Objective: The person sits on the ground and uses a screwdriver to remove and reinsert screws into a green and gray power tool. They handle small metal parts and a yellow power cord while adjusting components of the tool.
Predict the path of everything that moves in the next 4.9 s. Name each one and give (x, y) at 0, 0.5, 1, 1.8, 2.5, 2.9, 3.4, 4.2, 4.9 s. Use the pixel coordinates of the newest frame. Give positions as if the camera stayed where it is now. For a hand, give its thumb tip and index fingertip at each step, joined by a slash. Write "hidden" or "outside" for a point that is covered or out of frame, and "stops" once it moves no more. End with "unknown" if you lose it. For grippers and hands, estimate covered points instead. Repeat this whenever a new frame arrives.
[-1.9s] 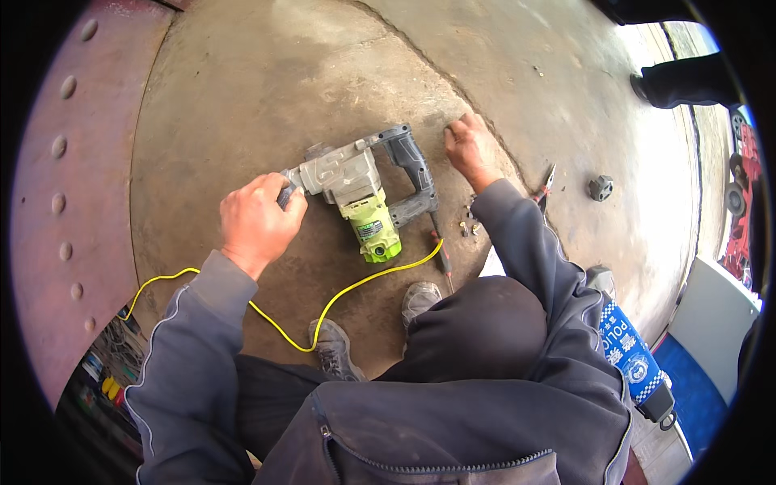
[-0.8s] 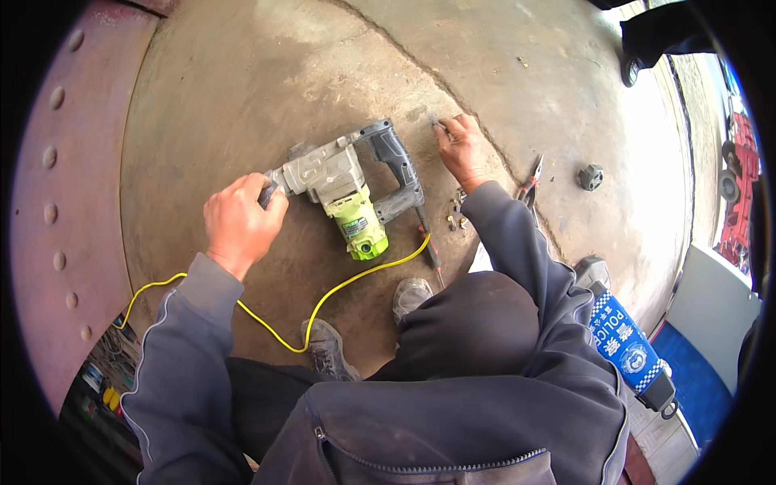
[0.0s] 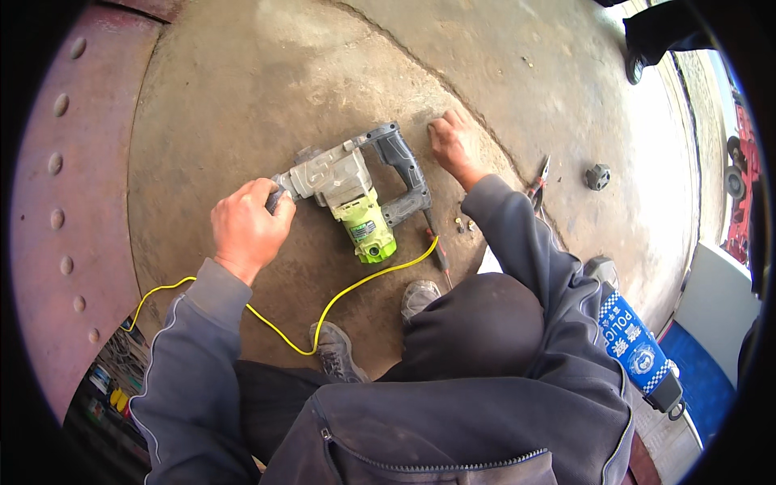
small dark carbon brush: (430, 124) (434, 116) (437, 120) (440, 118) (443, 119) (441, 117) (438, 123) (439, 118) (449, 113)
right hand: (436, 124)/(440, 128) (437, 121)/(441, 124) (436, 125)/(441, 122) (441, 120)/(444, 120) (443, 121)/(444, 119) (441, 119)/(445, 119) (436, 125)/(441, 125) (441, 122)/(443, 123) (446, 116)/(449, 112)

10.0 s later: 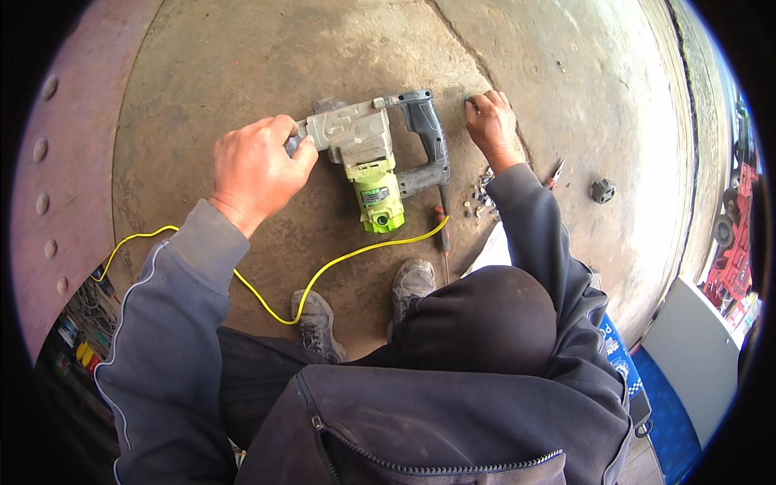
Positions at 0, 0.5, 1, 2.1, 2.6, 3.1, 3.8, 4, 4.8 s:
small dark carbon brush: (470, 102) (464, 97) (459, 95) (461, 95) (514, 110) (469, 233) (481, 294) (463, 284) (405, 212)
left hand: (306, 139)/(288, 139) (305, 140)/(289, 139) (304, 141)/(288, 138) (304, 139)/(291, 136) (311, 134)/(296, 133) (458, 280)/(478, 209) (473, 289)/(475, 289) (458, 286)/(460, 284) (275, 151)/(258, 109)
right hand: (468, 102)/(471, 100) (465, 101)/(469, 101) (461, 96)/(467, 102) (463, 97)/(468, 100) (531, 105)/(516, 104) (515, 242)/(488, 249) (496, 302)/(491, 297) (473, 291)/(468, 284) (406, 217)/(413, 205)

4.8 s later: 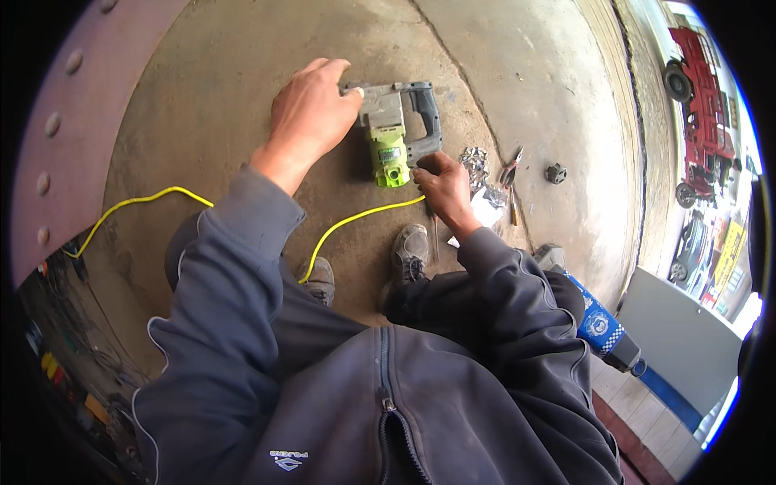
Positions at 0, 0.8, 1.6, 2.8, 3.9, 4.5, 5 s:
small dark carbon brush: (415, 169) (401, 177) stops
left hand: (354, 88)/(338, 62) (358, 99)/(346, 99) (358, 100)/(350, 91) stops
right hand: (417, 171)/(420, 164) (406, 180)/(405, 174) (404, 175)/(409, 169) (400, 178)/(408, 176) stops

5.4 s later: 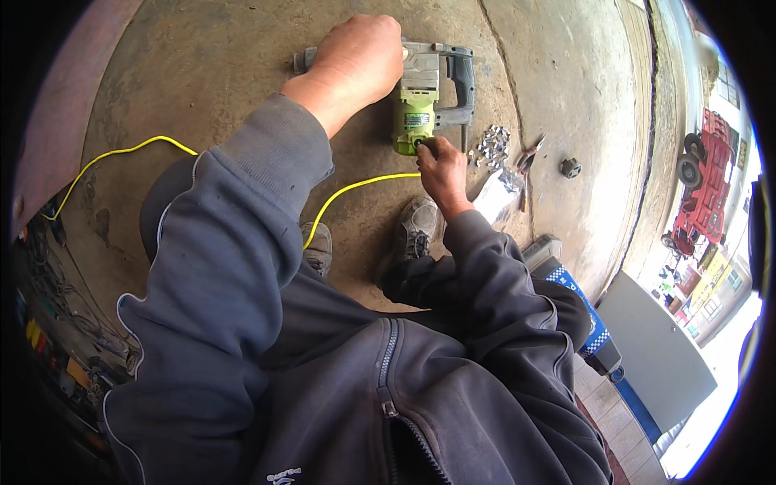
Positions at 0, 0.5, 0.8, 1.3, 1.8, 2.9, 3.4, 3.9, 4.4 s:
small dark carbon brush: (421, 144) (420, 143) (420, 143) (420, 145) (449, 128) (479, 109) (465, 101) (465, 103) (462, 95)
left hand: (396, 52)/(385, 38) (397, 54)/(386, 38) (397, 54)/(386, 37) (398, 53)/(386, 41) (442, 52)/(444, 32) (476, 98)/(476, 93) (465, 91)/(465, 81) (461, 94)/(465, 78) (456, 69)/(457, 48)
right hand: (422, 145)/(425, 143) (421, 144)/(423, 144) (422, 144)/(423, 146) (425, 144)/(425, 147) (463, 123)/(455, 122) (490, 114)/(477, 110) (476, 105)/(464, 103) (476, 107)/(465, 102) (475, 98)/(461, 95)

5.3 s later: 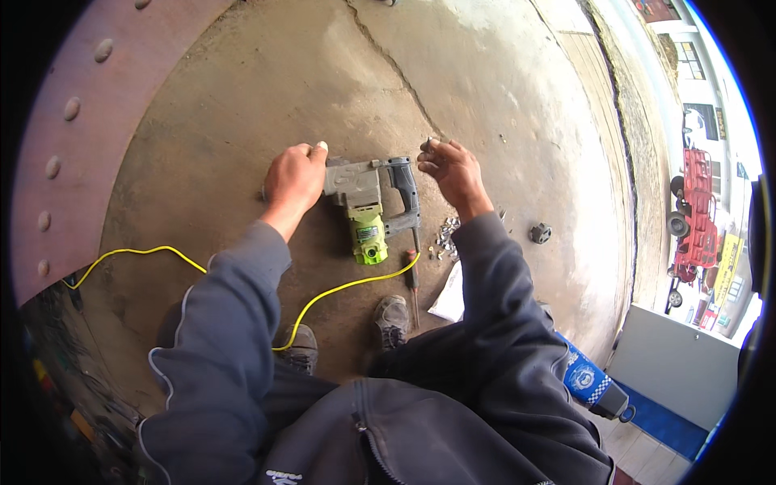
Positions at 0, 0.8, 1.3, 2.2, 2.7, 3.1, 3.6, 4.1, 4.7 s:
small dark carbon brush: (427, 144) (415, 136) (416, 140) (410, 138) stops
right hand: (433, 143)/(426, 144) (414, 137)/(417, 137) (415, 139)/(419, 142) (412, 137)/(415, 139) (415, 137)/(415, 137) stops

